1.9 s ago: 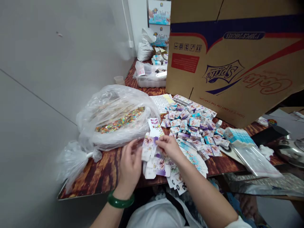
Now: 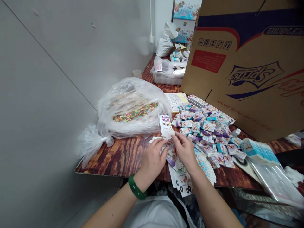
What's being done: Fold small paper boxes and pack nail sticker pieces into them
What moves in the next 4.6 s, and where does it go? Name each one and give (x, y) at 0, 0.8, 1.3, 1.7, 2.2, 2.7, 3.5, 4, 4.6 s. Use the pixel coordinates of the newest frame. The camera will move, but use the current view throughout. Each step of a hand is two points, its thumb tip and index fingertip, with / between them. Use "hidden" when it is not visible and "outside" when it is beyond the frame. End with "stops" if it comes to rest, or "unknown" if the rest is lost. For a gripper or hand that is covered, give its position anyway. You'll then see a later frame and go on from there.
small purple and white paper box: (169, 139) (172, 146) (149, 157) (150, 167) (151, 149) (154, 144) (156, 147) (156, 147) (124, 146)
left hand: (165, 147)/(168, 140) (164, 142)/(164, 139) (155, 142)/(164, 161) (157, 165)/(163, 161) (158, 150)/(161, 150) (156, 148)/(151, 132) (158, 153)/(157, 135) (156, 155)/(156, 137) (131, 147)/(123, 135)
right hand: (172, 136)/(171, 132) (177, 136)/(177, 130) (160, 149)/(158, 145) (159, 160)/(160, 161) (158, 148)/(159, 151) (159, 142)/(164, 136) (158, 145)/(158, 136) (159, 142)/(159, 142) (175, 145)/(178, 139)

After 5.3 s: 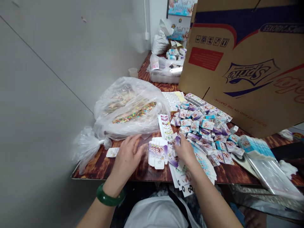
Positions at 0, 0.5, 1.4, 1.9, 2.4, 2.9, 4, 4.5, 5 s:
small purple and white paper box: (173, 147) (160, 156) (155, 168) (157, 152) (158, 152) (159, 150) (138, 143) (124, 154) (124, 154)
small purple and white paper box: hidden hidden hidden hidden hidden hidden (168, 156) (168, 156) (174, 149)
left hand: (145, 144)/(143, 136) (162, 146)/(167, 149) (156, 167)/(167, 158) (161, 150)/(164, 146) (158, 150)/(156, 138) (162, 157)/(158, 137) (142, 147)/(136, 134) (151, 148)/(147, 137) (175, 158)/(169, 138)
right hand: (175, 144)/(179, 133) (163, 152)/(164, 141) (161, 157)/(161, 154) (161, 152)/(162, 143) (163, 147)/(164, 139) (161, 146)/(162, 143) (169, 145)/(167, 139) (171, 154)/(171, 140) (177, 140)/(178, 141)

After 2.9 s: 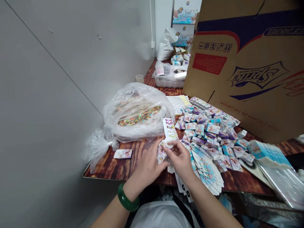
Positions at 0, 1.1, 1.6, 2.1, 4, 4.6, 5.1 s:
small purple and white paper box: (163, 151) (144, 144) (132, 154) stops
small purple and white paper box: hidden (173, 159) (173, 159) (178, 151) (161, 148) (164, 150) (162, 149)
left hand: (166, 159)/(162, 140) (147, 149)/(142, 136) (156, 150)/(152, 139) (179, 161)/(173, 141) unknown
right hand: (165, 148)/(167, 145) (174, 147)/(172, 142) (176, 157)/(176, 143) (181, 143)/(182, 143) (165, 145)/(165, 137) (167, 145)/(167, 144) (168, 146)/(164, 145)

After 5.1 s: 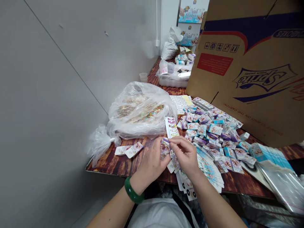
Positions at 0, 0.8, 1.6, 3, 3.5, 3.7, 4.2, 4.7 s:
small purple and white paper box: (165, 146) (142, 146) (143, 140) stops
small purple and white paper box: hidden (176, 163) (170, 166) (165, 150) (166, 147) (166, 148) (167, 148) (138, 145)
left hand: (166, 153)/(165, 139) (149, 142)/(145, 132) (170, 175)/(182, 166) (172, 157)/(162, 134) (167, 153)/(164, 139) (166, 153)/(165, 140) (166, 155)/(166, 140) (146, 142)/(137, 128)
right hand: (171, 145)/(167, 143) (181, 157)/(179, 152) (176, 151)/(175, 146) (168, 145)/(167, 143) (168, 145)/(168, 139) (167, 148)/(165, 145) (169, 145)/(169, 148) (177, 158)/(175, 145)

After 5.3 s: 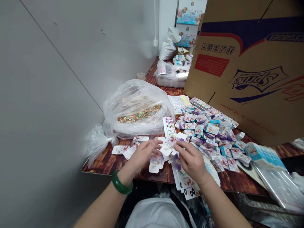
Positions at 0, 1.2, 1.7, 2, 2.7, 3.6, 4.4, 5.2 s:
small purple and white paper box: (172, 144) (164, 161) (162, 171) (163, 155) (164, 153) (167, 147) (164, 150) (134, 140)
left hand: (158, 139)/(163, 142) (162, 158)/(169, 152) (164, 169)/(173, 168) (164, 158)/(167, 156) (163, 152)/(159, 141) (163, 153)/(162, 137) (161, 156)/(161, 140) (141, 143)/(134, 131)
right hand: (181, 152)/(172, 145) (169, 157)/(170, 149) (167, 164)/(169, 158) (167, 158)/(170, 149) (166, 147)/(168, 141) (169, 145)/(171, 135) (168, 145)/(166, 146) (176, 156)/(171, 153)

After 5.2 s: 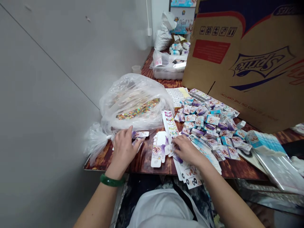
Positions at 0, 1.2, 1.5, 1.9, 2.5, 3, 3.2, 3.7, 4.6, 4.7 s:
small purple and white paper box: (133, 136) (125, 138) stops
small purple and white paper box: (172, 149) (159, 149) (160, 145) (162, 142) (162, 142) (164, 143) (161, 141) (159, 138) (139, 135) (141, 140)
small purple and white paper box: hidden hidden hidden hidden hidden hidden hidden hidden (177, 156) (182, 153)
left hand: (141, 138)/(133, 126) (164, 153)/(167, 149) (168, 148)/(167, 142) (161, 143)/(155, 130) (167, 149)/(159, 130) (162, 149)/(162, 134) (163, 147)/(161, 133) (160, 144)/(157, 130) (148, 134)/(143, 124) (150, 136)/(148, 130)
right hand: (177, 148)/(172, 146) (166, 148)/(167, 136) (165, 141)/(163, 139) (166, 139)/(169, 133) (164, 138)/(167, 132) (165, 138)/(165, 138) (166, 140)/(161, 139) (167, 144)/(164, 134) (179, 150)/(181, 148) (180, 145)/(184, 146)

